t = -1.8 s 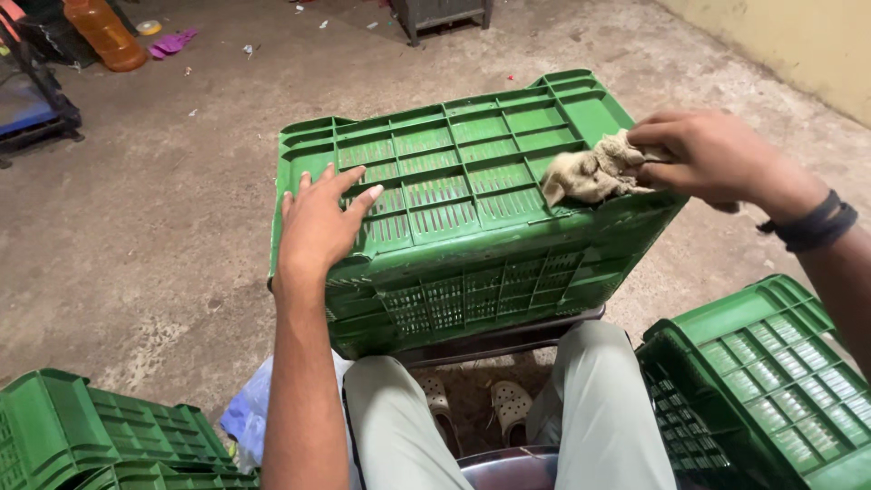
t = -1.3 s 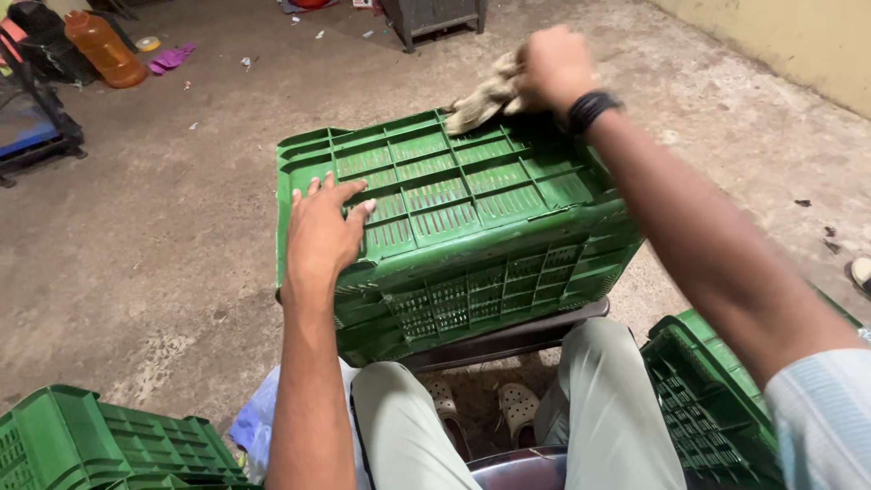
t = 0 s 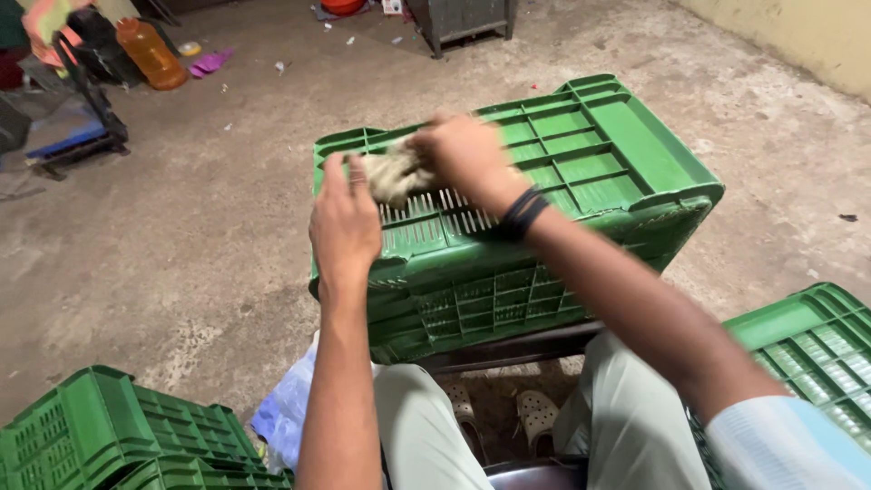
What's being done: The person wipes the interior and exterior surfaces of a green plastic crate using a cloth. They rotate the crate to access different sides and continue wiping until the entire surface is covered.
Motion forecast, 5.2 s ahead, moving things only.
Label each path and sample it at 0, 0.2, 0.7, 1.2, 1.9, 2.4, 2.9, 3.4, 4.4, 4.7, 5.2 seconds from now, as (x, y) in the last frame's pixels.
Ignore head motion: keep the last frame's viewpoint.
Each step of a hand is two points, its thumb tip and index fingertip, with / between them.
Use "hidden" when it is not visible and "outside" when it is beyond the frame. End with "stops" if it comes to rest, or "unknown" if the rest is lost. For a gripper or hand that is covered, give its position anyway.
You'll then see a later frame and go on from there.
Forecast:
beige cloth: (397, 171) (537, 119) (392, 158) (565, 118) (514, 133) (455, 171) (587, 174) (410, 197) (408, 152) (408, 173) (516, 125)
left hand: (344, 158)/(349, 165) (348, 158)/(355, 177) (359, 159)/(320, 148) (346, 154)/(320, 153) (378, 168)/(345, 166) (376, 175)/(344, 172) (347, 170)/(334, 182) (321, 169)/(326, 185) (344, 161)/(324, 160) (360, 172)/(331, 166) (367, 176)/(347, 177)
right hand: (421, 167)/(413, 144) (544, 116)/(541, 94) (365, 158)/(365, 142) (565, 116)/(557, 99) (525, 140)/(526, 122) (462, 193)/(446, 190) (578, 173)/(588, 146) (379, 226)/(364, 203) (335, 186)/(327, 158) (415, 185)/(393, 163) (545, 121)/(532, 102)

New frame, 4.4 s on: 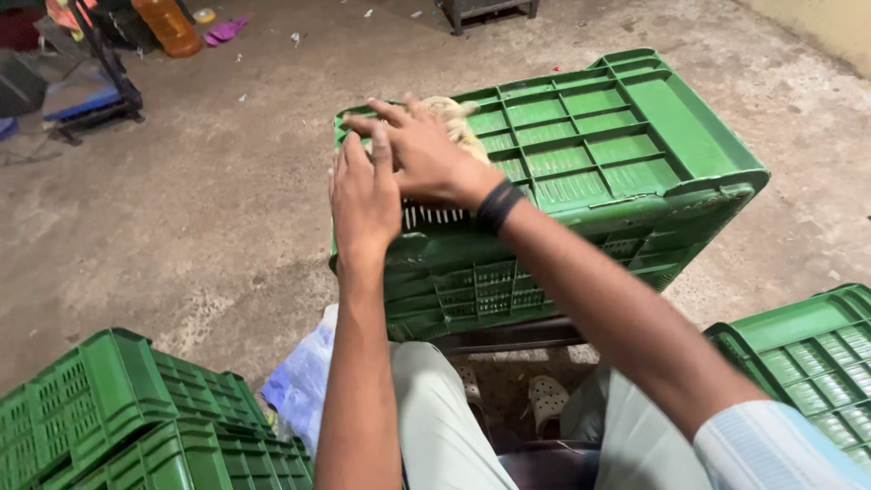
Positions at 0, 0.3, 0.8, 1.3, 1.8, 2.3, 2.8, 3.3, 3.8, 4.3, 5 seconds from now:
beige cloth: (442, 129) (441, 151) (553, 107) (507, 110) (409, 129) (540, 101) (551, 111) (532, 119) (396, 152) (436, 99) (466, 106)
left hand: (380, 134)/(357, 133) (394, 147)/(364, 139) (400, 151)/(379, 151) (403, 156)/(384, 153) (394, 151)/(378, 153) (397, 152)/(379, 153) (400, 155)/(383, 160) (398, 152)/(381, 153) (333, 144)/(312, 125) (363, 161)/(354, 161) (381, 161)/(369, 168)
right hand: (367, 160)/(361, 131) (446, 163)/(426, 140) (584, 104)/(571, 83) (520, 114)/(517, 96) (399, 158)/(387, 143) (565, 113)/(549, 103) (576, 141)/(560, 126) (519, 134)/(507, 114) (366, 210)/(345, 187) (462, 115)/(457, 107) (469, 136)/(448, 114)

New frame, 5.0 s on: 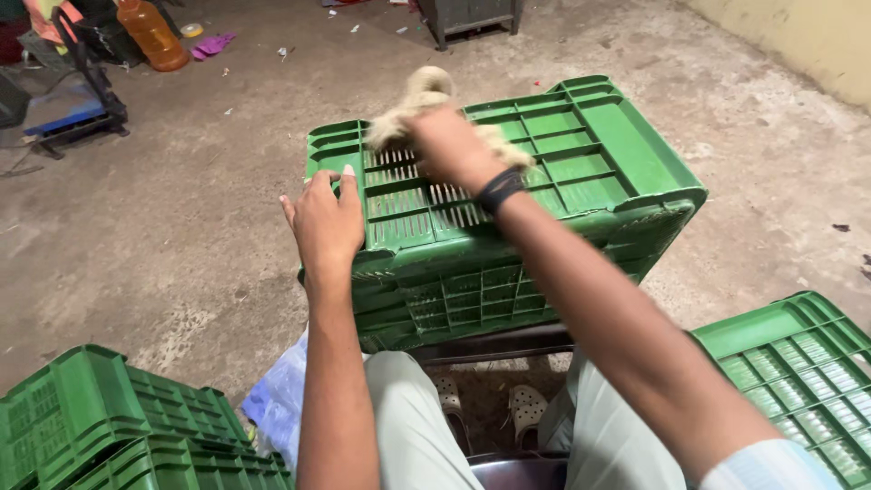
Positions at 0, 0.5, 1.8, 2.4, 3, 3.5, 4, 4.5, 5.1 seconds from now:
beige cloth: (433, 117) (537, 100) (492, 124) (501, 138) (501, 138) (501, 138) (480, 127) (370, 149) (538, 135)
left hand: (347, 171)/(338, 178) (345, 175)/(340, 177) (388, 178)/(367, 162) (386, 169)/(367, 164) (361, 163)/(344, 157) (378, 168)/(361, 161) (366, 156)/(353, 155) (333, 146)/(344, 159) (337, 144)/(346, 174)
right hand: (436, 146)/(416, 125) (572, 122)/(544, 97) (485, 190)/(456, 149) (646, 227)/(663, 100) (675, 249)/(658, 140) (593, 321)/(510, 307) (449, 144)/(461, 102) (387, 199)/(366, 178) (580, 137)/(562, 119)

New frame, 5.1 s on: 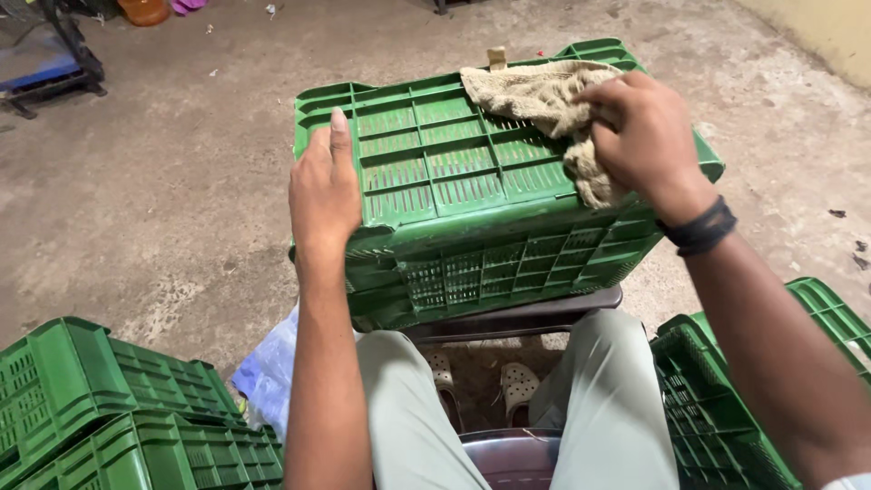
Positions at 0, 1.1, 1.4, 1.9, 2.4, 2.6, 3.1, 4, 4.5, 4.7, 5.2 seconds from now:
beige cloth: (561, 112) (573, 118) (542, 84) (561, 116) (477, 93) (370, 110) (371, 144) (329, 128) (475, 142) (527, 127) (466, 129)
left hand: (336, 113)/(344, 148) (368, 129)/(358, 141) (409, 170)/(387, 139) (396, 161)/(371, 145) (396, 143)/(343, 110) (371, 133)/(302, 99) (280, 122)/(228, 115) (245, 140)/(230, 131) (259, 125)/(264, 125) (258, 123)/(269, 126) (280, 117)/(288, 128)
right hand: (604, 116)/(585, 95) (645, 158)/(643, 119) (626, 75)/(595, 48) (657, 142)/(634, 119) (502, 68)/(490, 43) (370, 107)/(350, 74) (385, 180)/(364, 146) (336, 155)/(307, 112) (491, 184)/(459, 146) (550, 151)/(523, 125) (461, 155)/(455, 110)

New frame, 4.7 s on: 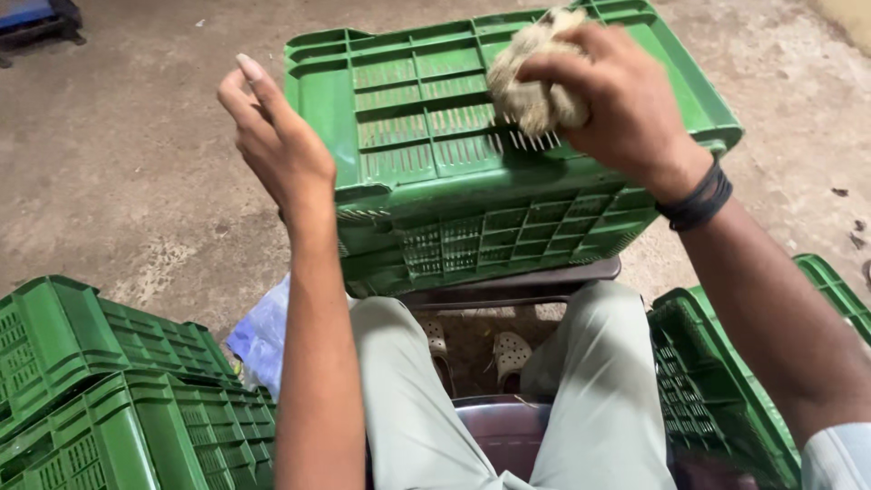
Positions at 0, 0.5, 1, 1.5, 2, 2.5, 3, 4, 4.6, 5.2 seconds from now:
green plastic crate: (498, 150) (498, 150) (498, 150) (498, 150) (511, 145) (515, 154) (514, 165) (504, 169) stops
beige cloth: (539, 79) (472, 80) (571, 109) (800, 152) (695, 199) (710, 123) (677, 126) (529, 156) (391, 152) (599, 119)
left hand: (249, 69)/(260, 76) (272, 64)/(281, 79) (254, 63)/(277, 88) (236, 176)/(263, 169) (318, 233)/(331, 222) (303, 131)/(346, 146) (321, 146)/(331, 130) (328, 138)/(311, 124) (321, 120)/(321, 126) (276, 127)/(297, 112)
right hand: (559, 109)/(533, 79) (466, 112)/(461, 61) (553, 154)/(547, 103) (782, 152)/(820, 127) (691, 178)/(673, 175) (705, 113)/(695, 106) (657, 139)/(682, 85) (506, 200)/(513, 150) (387, 189)/(383, 139) (571, 148)/(586, 112)

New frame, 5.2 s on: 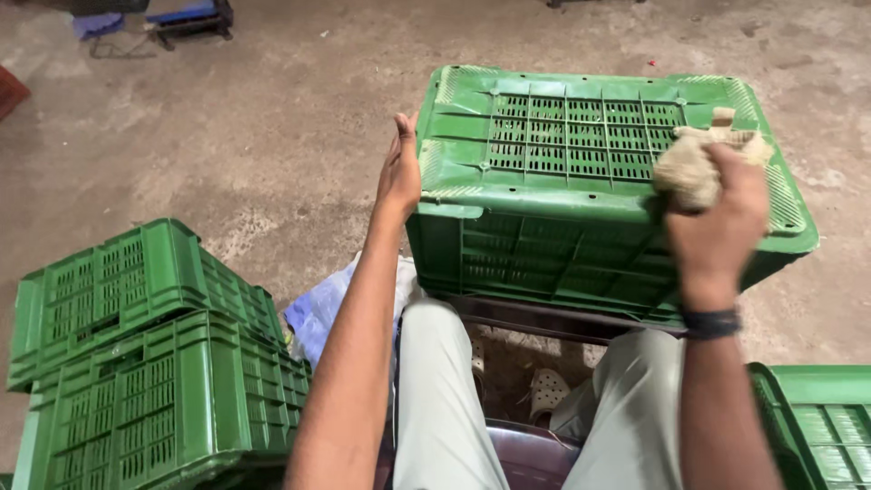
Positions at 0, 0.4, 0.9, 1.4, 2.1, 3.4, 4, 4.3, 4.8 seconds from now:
beige cloth: (705, 163) (472, 148) (477, 71) (494, 111) (691, 134) (704, 127) (570, 69) (492, 84) (581, 129)
left hand: (397, 121)/(412, 111) (399, 128)/(396, 107) (423, 124)/(403, 106) (433, 124)/(391, 92) (476, 146)/(457, 126) (461, 143)/(465, 138) (475, 133)/(422, 87) (461, 125)/(412, 83) (456, 122)/(413, 94)
right hand: (669, 188)/(693, 155) (430, 172)/(407, 132) (453, 72)/(438, 49) (450, 155)/(427, 139) (717, 168)/(745, 148) (766, 139)/(760, 103) (568, 52)/(574, 30) (421, 92)/(411, 76) (563, 169)/(529, 145)

